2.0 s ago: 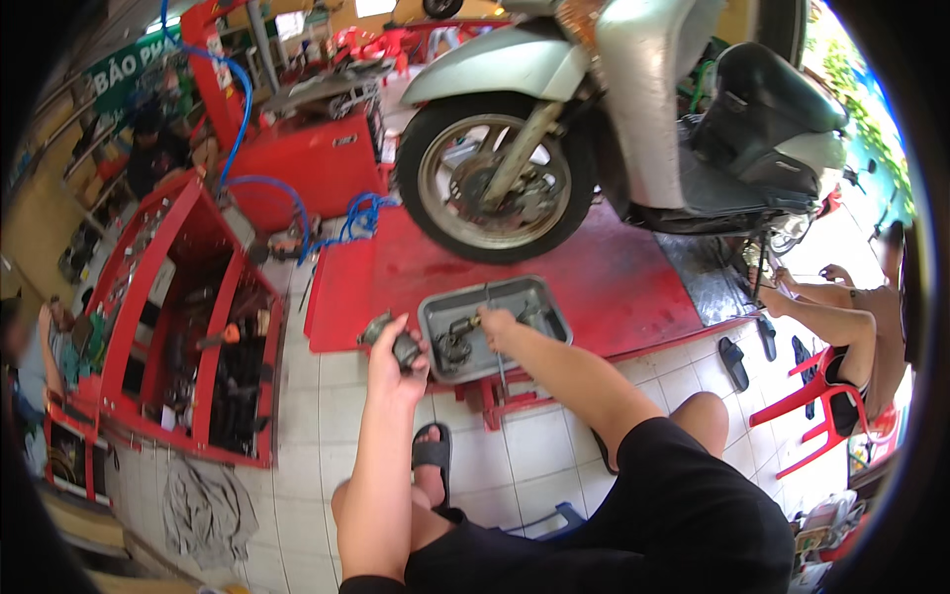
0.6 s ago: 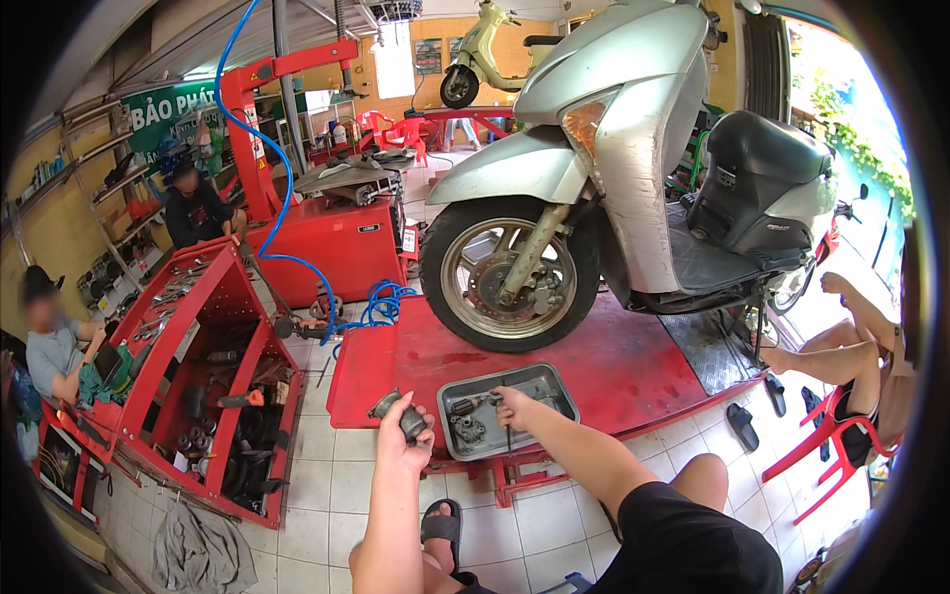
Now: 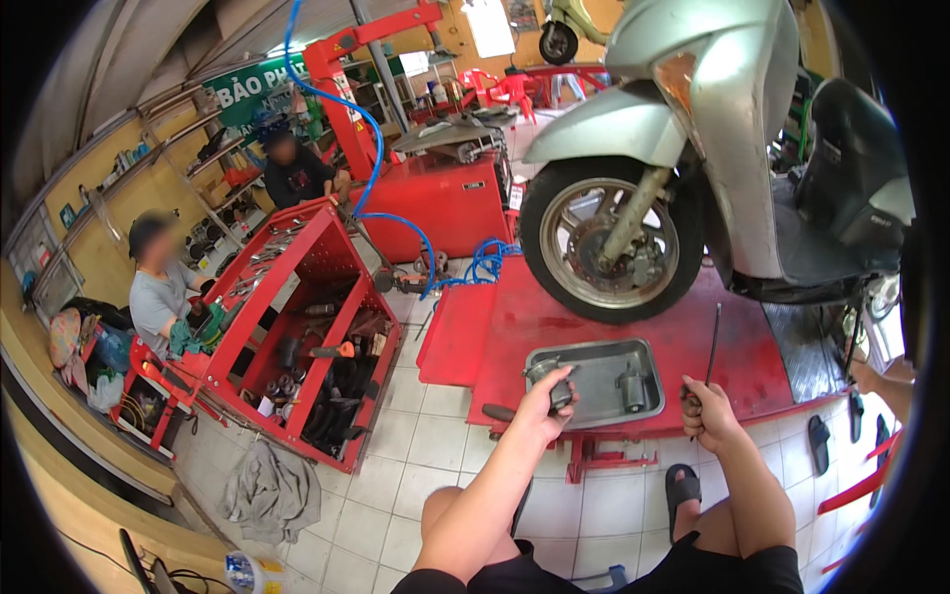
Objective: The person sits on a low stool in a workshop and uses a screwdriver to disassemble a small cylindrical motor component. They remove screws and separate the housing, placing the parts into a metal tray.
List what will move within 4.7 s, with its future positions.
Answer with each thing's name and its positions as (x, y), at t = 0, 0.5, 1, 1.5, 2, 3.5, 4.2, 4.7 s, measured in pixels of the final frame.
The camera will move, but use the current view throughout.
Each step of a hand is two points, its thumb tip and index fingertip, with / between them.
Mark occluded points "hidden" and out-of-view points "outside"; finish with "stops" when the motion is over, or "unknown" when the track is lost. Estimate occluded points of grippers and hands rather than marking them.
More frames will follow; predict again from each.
long metal screwdriver: (708, 371) (695, 362) (704, 350) (692, 358) (681, 370) (654, 418) (682, 372) (648, 399)
small dark motor housing: (555, 386) (588, 400) (565, 360) (587, 390) hidden (568, 382) stops
left hand: (567, 365)/(564, 370) (597, 380)/(590, 385) (565, 358)/(539, 346) (585, 389)/(572, 359) (570, 397)/(566, 375) (595, 481)/(595, 452) (581, 483)/(585, 452) (583, 488)/(588, 456)
right hand: (688, 379)/(690, 396) (695, 391)/(696, 401) (707, 387)/(705, 394) (700, 392)/(701, 395) (688, 397)/(692, 400) (668, 431)/(674, 425) (669, 404)/(674, 398) (655, 416)/(663, 413)

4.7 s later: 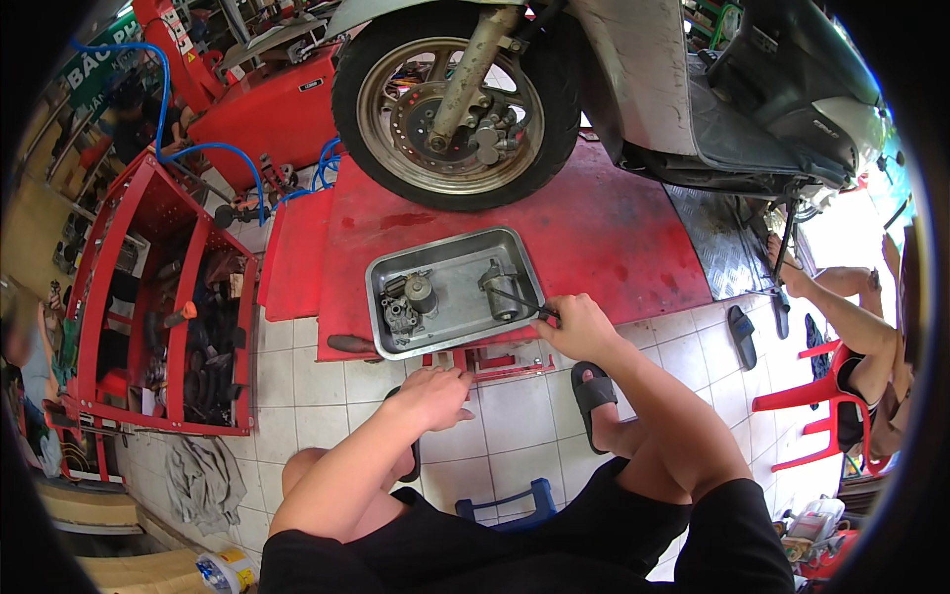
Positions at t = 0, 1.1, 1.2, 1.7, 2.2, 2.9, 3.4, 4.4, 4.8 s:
long metal screwdriver: (527, 303) (493, 282) (519, 277) (516, 294) (501, 310) (536, 332) (486, 355) (535, 353) (496, 350)
cylindrical starter motor: (502, 293) (501, 282) (505, 278) (496, 300) (486, 328) (423, 309) (423, 323) stops
left hand: (466, 417)/(465, 377) (492, 425)/(489, 393) (491, 418)/(486, 385) (456, 273)/(480, 280) (462, 285)/(491, 289) (363, 272)/(412, 274) (367, 274)/(422, 276) stops
right hand: (538, 325)/(549, 319) (498, 302)/(523, 282) (502, 286)/(528, 276) (502, 311)/(516, 297) (483, 349)/(514, 329) (521, 319)/(516, 329) (503, 360)/(489, 375) (533, 344)/(523, 340) (511, 367)/(491, 364)

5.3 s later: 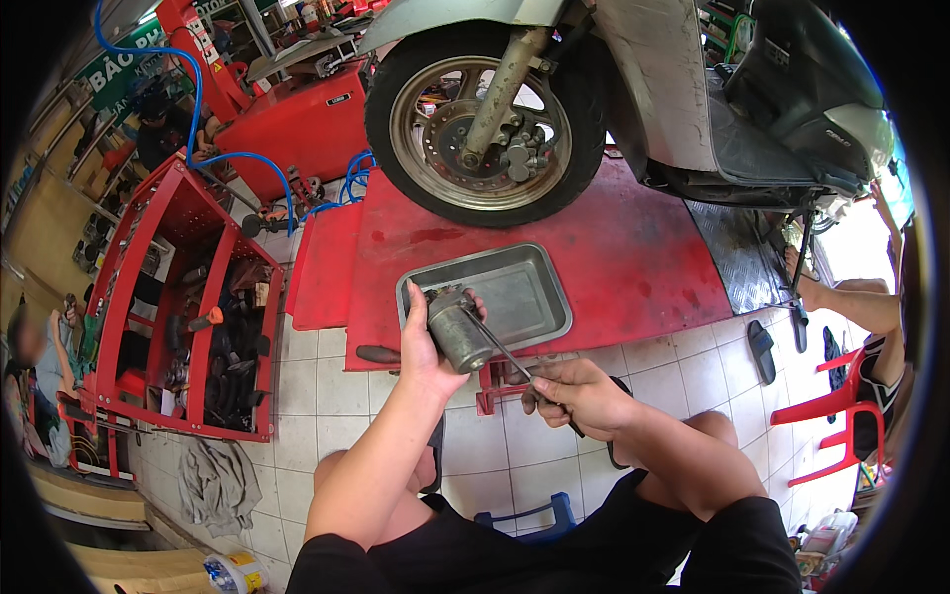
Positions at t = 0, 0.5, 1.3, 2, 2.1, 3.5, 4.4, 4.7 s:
long metal screwdriver: (524, 371) (524, 374) (531, 376) (539, 416) stops
cylindrical starter motor: (459, 331) (460, 331) (477, 334) (497, 354) stops
left hand: (406, 282)/(458, 288) (409, 283)/(463, 289) (442, 285)/(470, 293) (465, 293)/(511, 310) stops
right hand: (536, 382)/(517, 388) (536, 381)/(520, 394) (537, 383)/(523, 395) (531, 428)/(518, 412) (533, 426)/(510, 410) (539, 441)/(519, 421) (536, 440)/(515, 418) (535, 440)/(512, 427)

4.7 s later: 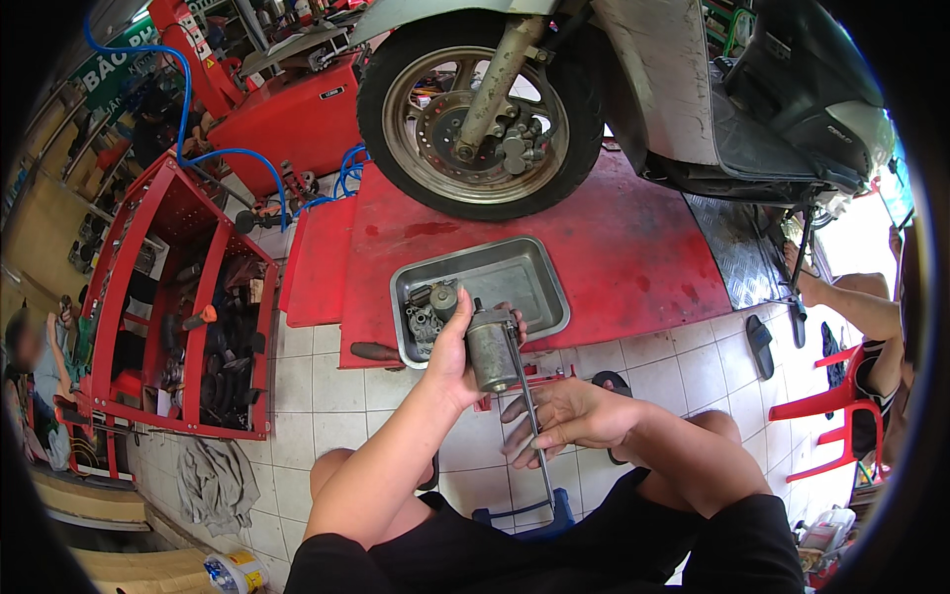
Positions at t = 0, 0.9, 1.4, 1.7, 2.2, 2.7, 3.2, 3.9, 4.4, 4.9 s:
long metal screwdriver: (531, 416) (536, 414) (531, 412) (543, 411) (540, 410) (538, 365) (595, 372) (537, 329) (532, 338) (553, 326)
cylindrical starter motor: (491, 350) (488, 347) (486, 345) (489, 343) (486, 344) (493, 316) (520, 310) (489, 332) (502, 338) (518, 334)
left hand: (458, 286)/(510, 305) (452, 286)/(507, 304) (448, 286)/(502, 303) (450, 284)/(502, 301) (447, 286)/(502, 303) (465, 263)/(500, 277) (496, 259)/(515, 283) (450, 273)/(489, 293) (448, 285)/(490, 304) (469, 295)/(510, 302)
right hand: (534, 440)/(510, 426) (535, 432)/(504, 414) (533, 430)/(506, 422) (542, 425)/(515, 418) (541, 423)/(519, 416) (528, 360)/(522, 361) (580, 357)/(575, 359) (518, 359)/(551, 330) (513, 360)/(540, 321) (532, 351)/(549, 323)

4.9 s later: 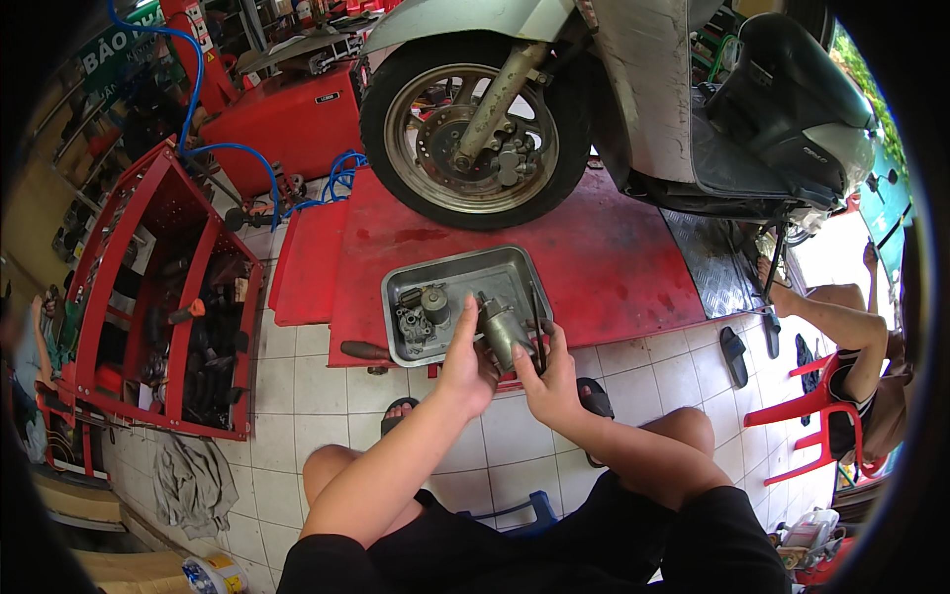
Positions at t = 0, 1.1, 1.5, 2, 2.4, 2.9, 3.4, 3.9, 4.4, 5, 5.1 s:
long metal screwdriver: (537, 327) (498, 379) (493, 394) (496, 394) (503, 405) (509, 414) (517, 417) stops
cylindrical starter motor: (505, 334) (441, 332) (447, 336) (452, 338) (475, 348) (488, 354) stops
left hand: (461, 295)/(497, 305) (404, 292)/(442, 304) (416, 294)/(450, 309) (423, 292)/(452, 312) (454, 300)/(481, 320) (470, 301)/(499, 328) stops
right hand: (518, 350)/(533, 325) (509, 387)/(496, 406) (502, 407)/(477, 409) (504, 406)/(480, 409) (507, 419)/(490, 430) (503, 439)/(497, 433) (513, 446)/(495, 431) (515, 454)/(496, 436) (513, 452)/(497, 435) (515, 445)/(497, 429) (515, 444)/(499, 432)

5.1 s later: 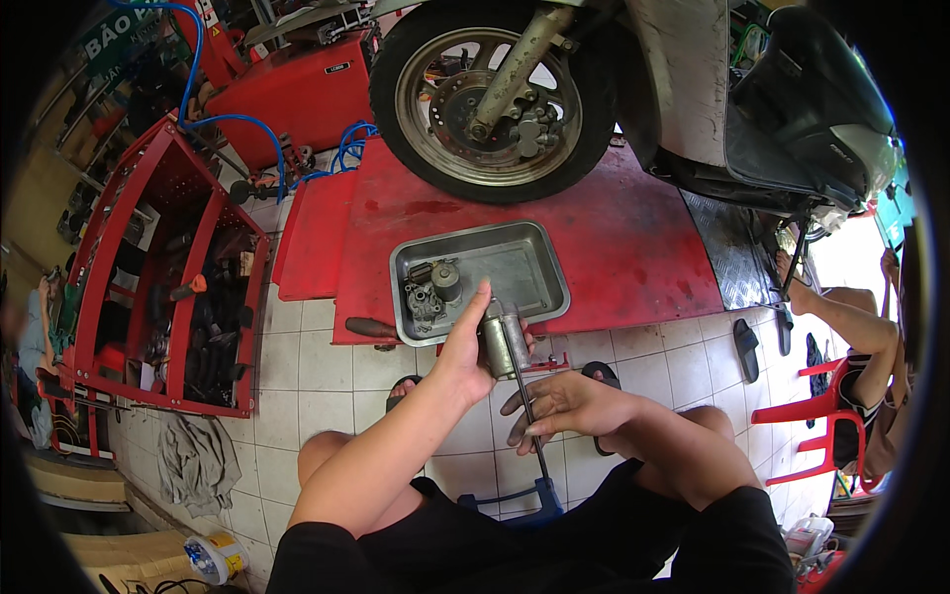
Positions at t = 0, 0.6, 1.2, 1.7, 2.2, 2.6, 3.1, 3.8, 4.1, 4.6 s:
long metal screwdriver: (528, 408) (533, 410) (527, 409) (526, 409) (533, 406) (542, 392) (562, 342) (580, 328) (575, 322) (565, 321)
cylindrical starter motor: (502, 340) (505, 342) (502, 342) (503, 342) (504, 344) (508, 330) (540, 290) (535, 256) (529, 257) (527, 286)
left hand: (482, 279)/(514, 312) (484, 280)/(517, 314) (481, 279)/(514, 314) (483, 282)/(515, 316) (483, 281)/(513, 314) (497, 271)/(515, 302) (538, 243)/(517, 260) (565, 254)/(534, 243) (556, 255)/(527, 244) (524, 238)/(521, 255)
right hand: (528, 435)/(511, 420) (531, 438)/(514, 414) (525, 422)/(509, 405) (529, 417)/(508, 399) (530, 403)/(511, 399) (533, 381)/(523, 372) (553, 332)/(553, 330) (571, 302)/(565, 313) (570, 305)/(562, 317) (565, 310)/(560, 318)

